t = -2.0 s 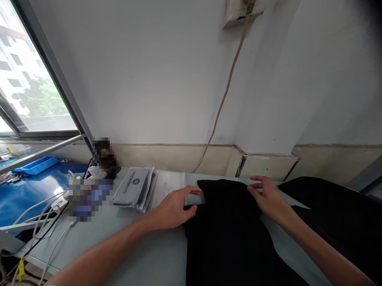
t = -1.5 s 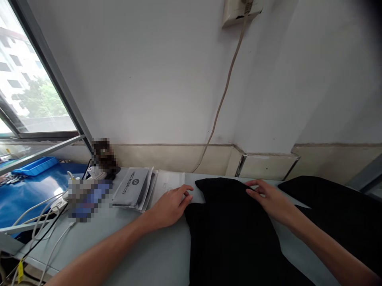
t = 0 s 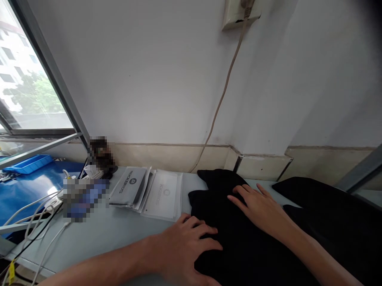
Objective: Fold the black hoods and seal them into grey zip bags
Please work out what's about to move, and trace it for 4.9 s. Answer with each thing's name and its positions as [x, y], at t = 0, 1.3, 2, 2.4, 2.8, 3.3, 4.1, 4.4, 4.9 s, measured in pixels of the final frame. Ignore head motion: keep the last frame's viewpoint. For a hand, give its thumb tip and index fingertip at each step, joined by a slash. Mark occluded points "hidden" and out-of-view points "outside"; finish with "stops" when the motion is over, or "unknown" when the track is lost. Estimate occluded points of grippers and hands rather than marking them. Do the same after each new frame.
black hood: [239, 237] [233, 247] [244, 250] [244, 241] [240, 235] [231, 229] [237, 232] [236, 231] [232, 227]
left hand: outside/[229, 248] [193, 188]/[195, 189] [193, 203]/[192, 203] [199, 196]/[195, 199] [196, 207]/[198, 195] [189, 192]/[191, 186] outside/[227, 236] outside/[229, 237] unknown
right hand: [229, 195]/[230, 194] [215, 209]/[210, 187] [224, 215]/[222, 191] [226, 237]/[220, 197] [217, 243]/[210, 228] [216, 285]/outside [234, 191]/[243, 183] [239, 194]/[244, 203] [236, 196]/[231, 190]

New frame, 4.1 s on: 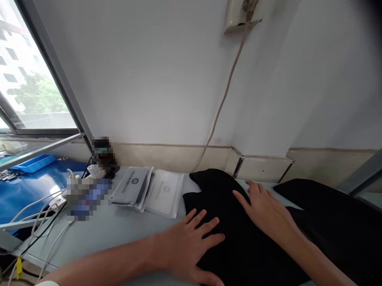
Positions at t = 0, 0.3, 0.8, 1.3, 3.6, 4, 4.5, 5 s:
black hood: [239, 232] [237, 232] [233, 228] [238, 227] hidden [322, 212] stops
grey Rockbros zip bag: [130, 186] [130, 186] [130, 186] [130, 186] [130, 186] [132, 190] [135, 190] [195, 229]
right hand: [236, 192]/[245, 184] [240, 195]/[245, 204] [237, 197]/[233, 191] [241, 204]/[235, 185] unknown

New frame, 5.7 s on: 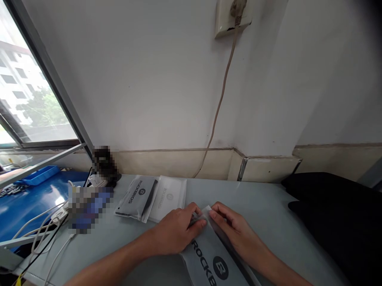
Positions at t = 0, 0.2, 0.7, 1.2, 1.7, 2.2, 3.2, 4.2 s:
black hood: hidden hidden hidden hidden hidden hidden [215, 221] [224, 207]
grey Rockbros zip bag: [215, 258] [212, 262] [179, 214] [201, 253] [202, 245] [199, 252] [216, 219] [184, 209]
left hand: [206, 220]/[202, 222] [207, 219]/[202, 229] [164, 173]/[162, 182] [192, 199]/[192, 209] [184, 189]/[184, 200] [187, 196]/[188, 202] [199, 205]/[197, 218] [180, 207]/[176, 193]
right hand: [208, 210]/[217, 227] [207, 216]/[216, 232] [213, 210]/[222, 227] [205, 223]/[200, 228] [211, 212]/[211, 218] [206, 230]/[194, 235] [211, 210]/[202, 205] [222, 200]/[220, 193]

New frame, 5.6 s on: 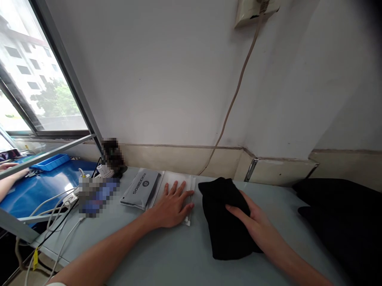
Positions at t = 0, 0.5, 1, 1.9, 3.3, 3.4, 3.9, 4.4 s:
black hood: [228, 218] [219, 211] [233, 229] [220, 235] [214, 236] [214, 238] [243, 239] [215, 216]
left hand: [193, 206]/[195, 193] [188, 208]/[196, 193] [189, 208]/[195, 194] [202, 229]/[211, 198] [193, 184]/[192, 190] [193, 184]/[191, 189] outside/[227, 235] unknown
right hand: [226, 201]/[222, 189] [220, 220]/[216, 208] [250, 191]/[245, 192] [230, 224]/[219, 225] [224, 213]/[220, 209] [224, 213]/[230, 223] [244, 201]/[242, 203] [244, 187]/[242, 186]

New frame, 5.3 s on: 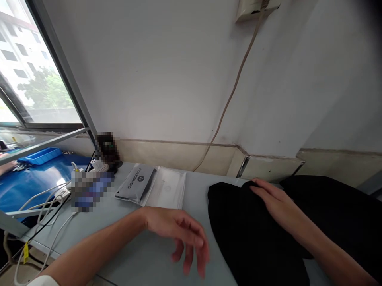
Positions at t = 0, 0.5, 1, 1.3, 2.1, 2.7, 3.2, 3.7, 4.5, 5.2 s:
black hood: [254, 234] [240, 246] [244, 206] [226, 196] [238, 238] [238, 225] [254, 236] [249, 240] [243, 233] [246, 234]
left hand: [210, 246]/[209, 262] [221, 257]/[227, 217] [187, 175]/[188, 174] [211, 233]/[211, 195] [194, 258]/[198, 261] outside/[232, 259] [235, 281]/[246, 274] [233, 277]/outside [191, 207]/[190, 193] [209, 225]/[215, 210]
right hand: [250, 185]/[245, 189] [237, 207]/[233, 220] [274, 169]/[270, 170] [245, 182]/[235, 175] [252, 208]/[266, 214] [277, 170]/[272, 160] [287, 181]/[285, 175] [259, 185]/[263, 190] [235, 215]/[233, 191] [222, 209]/[220, 189]

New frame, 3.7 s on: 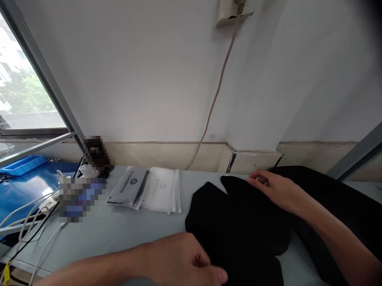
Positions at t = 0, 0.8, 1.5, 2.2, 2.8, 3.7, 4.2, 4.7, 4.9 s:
black hood: [239, 232] [234, 225] [236, 226] [226, 231] [225, 225] [230, 217] [228, 216] [230, 216] [233, 219]
left hand: [224, 270]/outside [184, 206]/[183, 192] [201, 222]/[207, 206] [196, 197]/[203, 191] [185, 178]/[191, 180] [193, 201]/[194, 187] [192, 200]/[196, 194] stops
right hand: [246, 179]/[249, 183] [226, 209]/[223, 186] [213, 204]/[211, 186] [236, 195]/[236, 198] [233, 181]/[232, 184] [220, 201]/[224, 182] unknown

